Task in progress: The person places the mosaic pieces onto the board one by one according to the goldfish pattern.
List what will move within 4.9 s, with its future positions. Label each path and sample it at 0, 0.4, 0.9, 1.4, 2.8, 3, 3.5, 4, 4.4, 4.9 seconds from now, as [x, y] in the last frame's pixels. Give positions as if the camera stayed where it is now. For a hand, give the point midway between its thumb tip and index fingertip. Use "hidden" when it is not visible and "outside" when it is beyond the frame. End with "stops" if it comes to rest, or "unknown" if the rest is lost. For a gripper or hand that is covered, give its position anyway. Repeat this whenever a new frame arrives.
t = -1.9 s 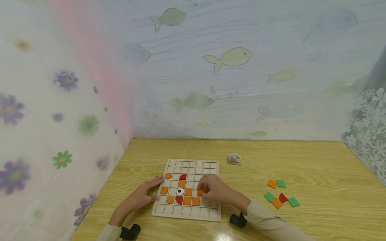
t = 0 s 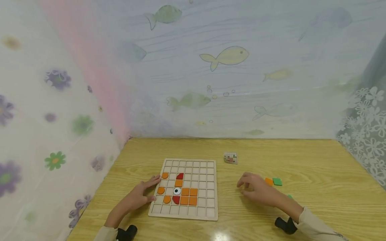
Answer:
orange square tile: [269, 181] [269, 181] [269, 181] [267, 182] [235, 184] [229, 184] [214, 183] [204, 183] [199, 183] [193, 184]
right hand: [237, 189] [249, 186] [263, 185] [263, 184] [233, 184] [228, 185] [213, 184] [202, 184] [197, 185] [191, 185]

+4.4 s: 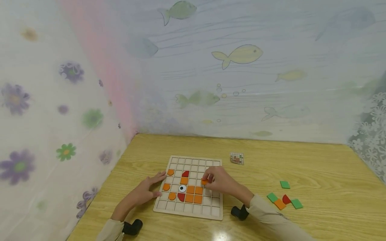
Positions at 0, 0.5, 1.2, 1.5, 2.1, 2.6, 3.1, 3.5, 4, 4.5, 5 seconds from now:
orange square tile: [205, 181] [199, 183] [192, 182] stops
right hand: [202, 183] [196, 183] [190, 182] [190, 181] [191, 183] [207, 183] [234, 187] [247, 189] [261, 196] [274, 204] [276, 210]

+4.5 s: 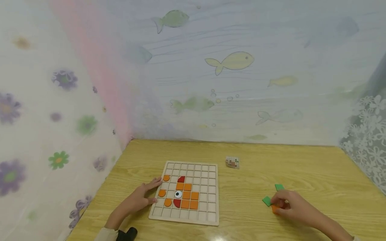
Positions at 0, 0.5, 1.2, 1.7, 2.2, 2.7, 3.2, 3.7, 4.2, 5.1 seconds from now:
orange square tile: [276, 209] [275, 211] [269, 213] [255, 207] [235, 198] [216, 192] [207, 189] [199, 187] [196, 188] [196, 187]
right hand: [269, 207] [272, 213] [266, 214] [251, 208] [232, 199] [213, 193] [203, 189] [196, 188] [194, 189] [208, 189]

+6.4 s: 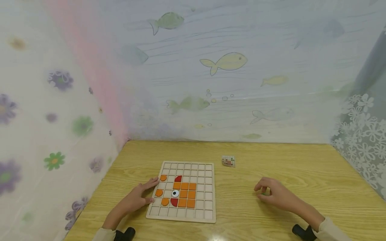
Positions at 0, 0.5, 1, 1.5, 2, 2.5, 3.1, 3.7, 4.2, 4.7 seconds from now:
red quarter-circle tile: [278, 200] [278, 200] [276, 204] [271, 208] [265, 210] [260, 216] [254, 218] [250, 213] [244, 212] [243, 208]
right hand: [253, 194] [269, 198] [271, 204] [266, 208] [260, 211] [257, 219] [248, 222] [243, 217] [241, 214] [239, 211]

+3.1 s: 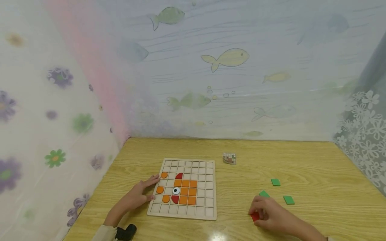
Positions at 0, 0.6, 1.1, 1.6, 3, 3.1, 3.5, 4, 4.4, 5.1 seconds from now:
red quarter-circle tile: [255, 216] [250, 211] [245, 210] [243, 206] [207, 195] [206, 197] [203, 199] [201, 201] stops
right hand: [248, 220] [243, 214] [242, 212] [240, 208] [204, 199] [203, 200] [200, 202] stops

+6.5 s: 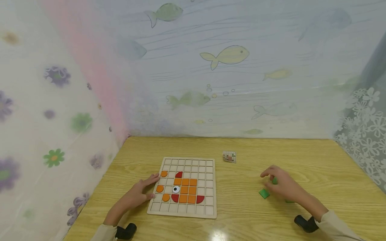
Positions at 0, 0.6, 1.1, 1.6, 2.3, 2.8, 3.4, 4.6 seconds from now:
green square tile: [275, 180] [275, 180] [274, 181] [271, 180] [255, 177] [241, 173] [223, 173] [202, 170]
right hand: [260, 181] [271, 178] [269, 182] [268, 181] [252, 178] [238, 174] [220, 173] [200, 170]

